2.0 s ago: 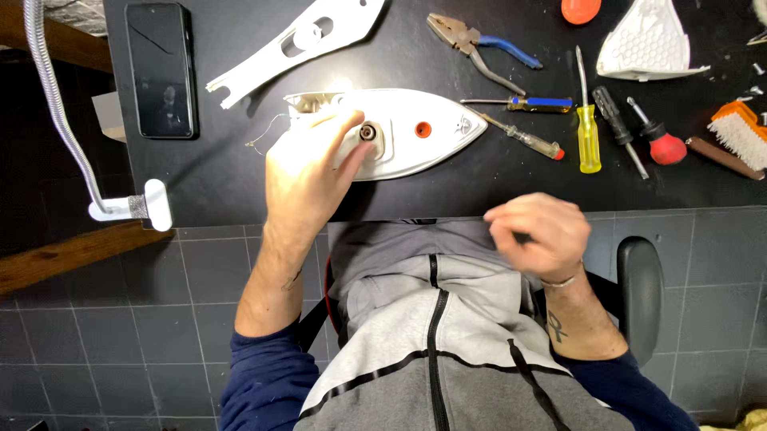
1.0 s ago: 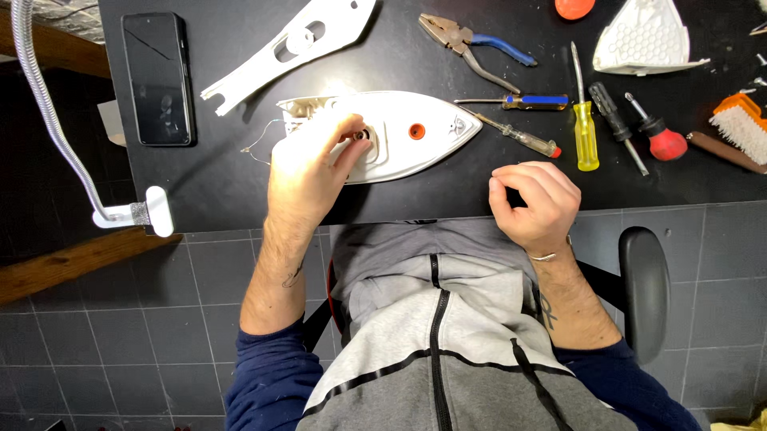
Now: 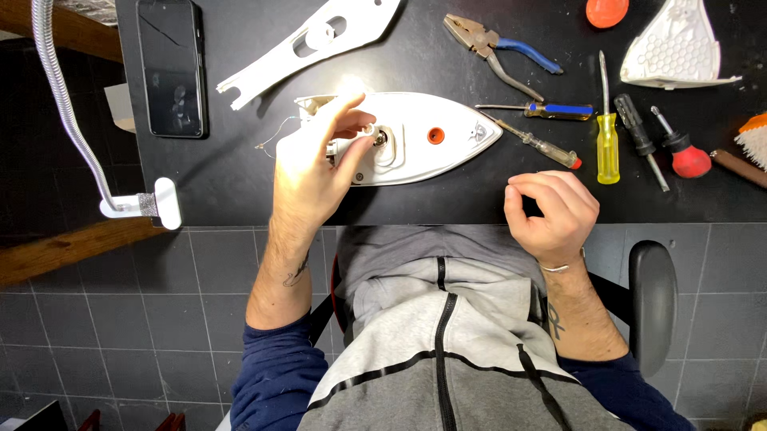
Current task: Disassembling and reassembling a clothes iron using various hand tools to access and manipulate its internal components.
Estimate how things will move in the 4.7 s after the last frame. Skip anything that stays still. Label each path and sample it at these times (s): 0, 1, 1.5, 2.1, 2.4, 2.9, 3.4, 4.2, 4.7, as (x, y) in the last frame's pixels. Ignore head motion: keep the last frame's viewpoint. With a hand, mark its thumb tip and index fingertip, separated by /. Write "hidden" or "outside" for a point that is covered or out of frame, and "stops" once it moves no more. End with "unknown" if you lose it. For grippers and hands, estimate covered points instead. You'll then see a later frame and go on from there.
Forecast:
small white plastic cylindrical knob: (370, 131) (371, 132) (355, 114) outside outside outside stops
left hand: (369, 138)/(363, 96) (366, 142)/(365, 91) (354, 123)/(348, 63) outside outside (283, 11)/outside (290, 184)/(296, 182) (330, 170)/(305, 147) (317, 170)/(301, 161)
right hand: (510, 180)/(512, 190) (510, 180)/(512, 190) (510, 180)/(512, 189) (513, 179)/(510, 192) (510, 183)/(507, 194) (515, 185)/(514, 194) (515, 195)/(516, 207) (686, 176)/(690, 171) (680, 158)/(698, 145)

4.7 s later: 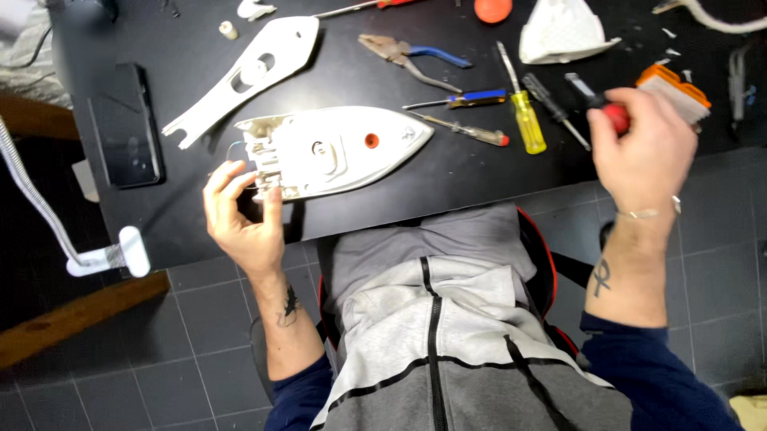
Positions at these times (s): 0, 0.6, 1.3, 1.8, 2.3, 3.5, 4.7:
stubby red-handled screwdriver: (605, 109) (452, 129) (425, 126) hidden hidden (408, 108) hidden
left hand: (270, 182)/(253, 177) (280, 97)/(295, 70) (286, 150)/(295, 110) (288, 151)/(300, 109) (288, 151)/(303, 111) (293, 154)/(309, 107) (294, 153)/(310, 107)
right hand: (595, 114)/(606, 99) (444, 140)/(461, 119) (419, 135)/(442, 123) (435, 116)/(430, 121) (412, 134)/(442, 108) (430, 110)/(421, 118) (434, 108)/(433, 119)

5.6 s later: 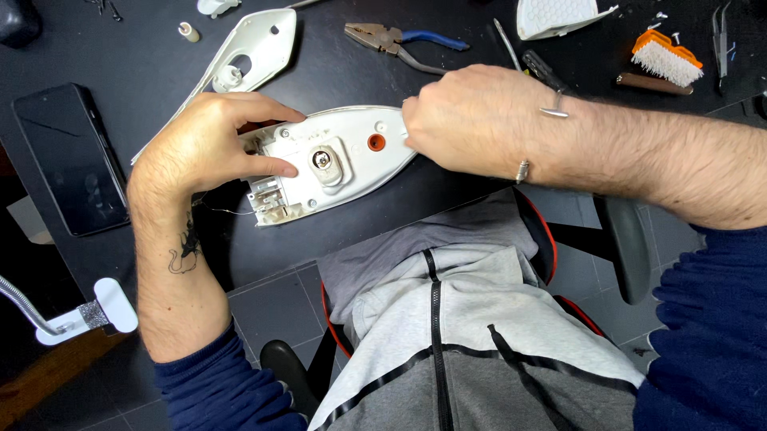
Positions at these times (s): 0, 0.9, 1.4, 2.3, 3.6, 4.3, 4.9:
stubby red-handled screwdriver: hidden hidden hidden (460, 114) (527, 133) (495, 143) (491, 150)
left hand: (294, 177)/(304, 121) (292, 177)/(302, 124) (293, 177)/(303, 124) (294, 177)/(302, 122) (428, 134)/(419, 129) (425, 125)/(411, 135) (420, 128)/(414, 128)
right hand: (422, 134)/(435, 121) (430, 128)/(435, 115) (423, 132)/(440, 118) (468, 122)/(469, 106) (508, 138)/(526, 122) (479, 143)/(490, 139) (475, 152)/(488, 144)

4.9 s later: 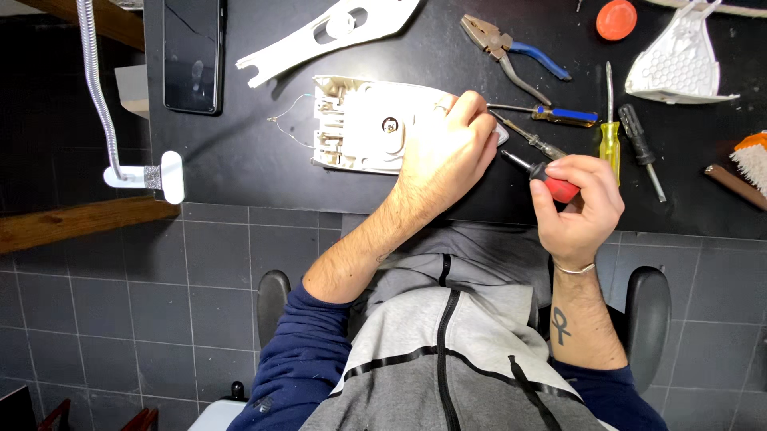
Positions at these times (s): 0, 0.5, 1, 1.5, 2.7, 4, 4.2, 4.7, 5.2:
stubby red-handled screwdriver: (549, 180) (547, 180) (547, 180) (547, 180) (566, 179) (543, 149) (559, 166) (531, 183) (531, 192)
small silver screw: hidden hidden hidden hidden hidden (506, 131) (521, 148) (493, 173) (497, 178)
left hand: (491, 134)/(485, 131) (490, 135)/(487, 129) (491, 134)/(483, 132) (485, 147)/(494, 126) (481, 130)/(480, 121) (452, 171)/(453, 167) (458, 166)/(459, 161) (493, 174)/(493, 165) (496, 179)/(496, 174)
right hand: (532, 175)/(549, 173) (531, 174)/(546, 173) (531, 173)/(545, 172) (531, 175)/(547, 174) (554, 176)/(573, 194) (510, 130)/(509, 131) (520, 146)/(520, 145) (502, 165)/(501, 165) (506, 172)/(501, 177)

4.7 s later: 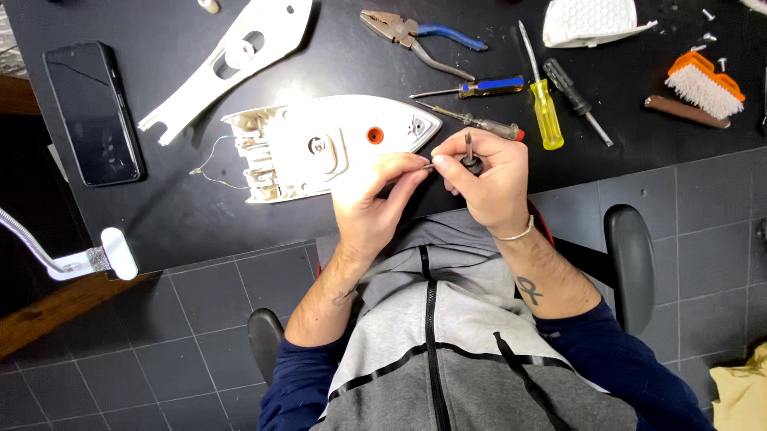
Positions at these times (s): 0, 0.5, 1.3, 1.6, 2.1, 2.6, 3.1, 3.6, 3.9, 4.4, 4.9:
stubby red-handled screwdriver: (471, 164) (474, 172) (479, 174) (488, 179) (486, 181) (489, 177) (482, 177) (488, 182) (488, 189) (488, 193) (482, 191)
small silver screw: (429, 165) (433, 169) (442, 170) (443, 172) (437, 171) (445, 175) (449, 180) (452, 178) (454, 181) (452, 180) (448, 169)
left hand: (427, 169)/(423, 160) (432, 172)/(428, 168) (441, 176)/(442, 171) (442, 179)/(442, 171) (441, 178)/(442, 177) (447, 178)/(446, 176) (446, 184)/(443, 183) (447, 184)/(452, 184) (449, 184)/(454, 188) (445, 187)/(451, 182) (435, 177)/(434, 179)
right hand: (438, 153)/(437, 153) (443, 160)/(441, 165) (450, 164)/(445, 163) (443, 171)/(445, 163) (445, 170)/(446, 170) (448, 173)/(452, 172) (450, 179)/(454, 177) (450, 178)/(453, 179) (447, 183)/(453, 187) (449, 181)/(452, 183) (444, 174)/(450, 179)

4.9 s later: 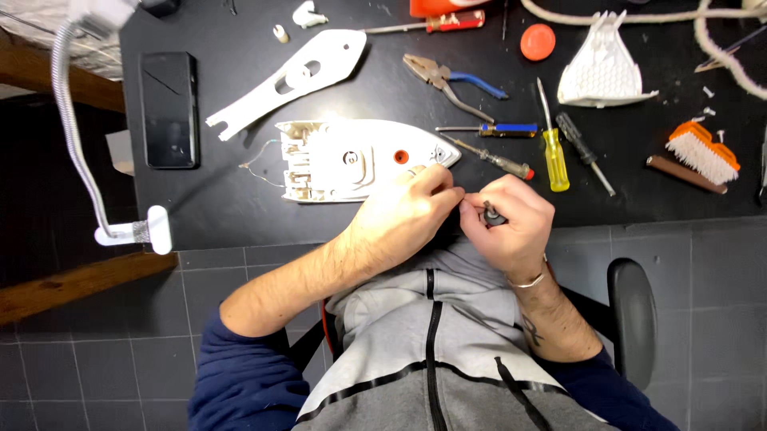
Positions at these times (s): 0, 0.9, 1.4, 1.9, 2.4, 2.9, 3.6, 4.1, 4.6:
stubby red-handled screwdriver: (493, 215) (497, 225) (503, 225) (504, 224) (505, 223) (501, 226) (500, 226) (497, 217) (476, 191)
long white plastic handle cover: (289, 81) (289, 81) (289, 81) (290, 76) (283, 67) stops
small silver screw: (464, 195) (396, 63) outside (368, 4) hidden hidden hidden hidden hidden
left hand: (452, 197)/(451, 199) outside (337, 7)/outside (357, 4)/(365, 3) (368, 10)/(370, 9) (443, 175)/(438, 162) (439, 166)/(440, 155) (437, 174)/(434, 165) (458, 188)/(468, 171)
right hand: (460, 196)/(465, 201) (479, 205)/(477, 211) (483, 206)/(481, 211) (483, 205)/(482, 209) (488, 203)/(486, 209) (480, 204)/(482, 207) (482, 205)/(482, 208) (481, 207)/(488, 198) (474, 188)/(473, 190)

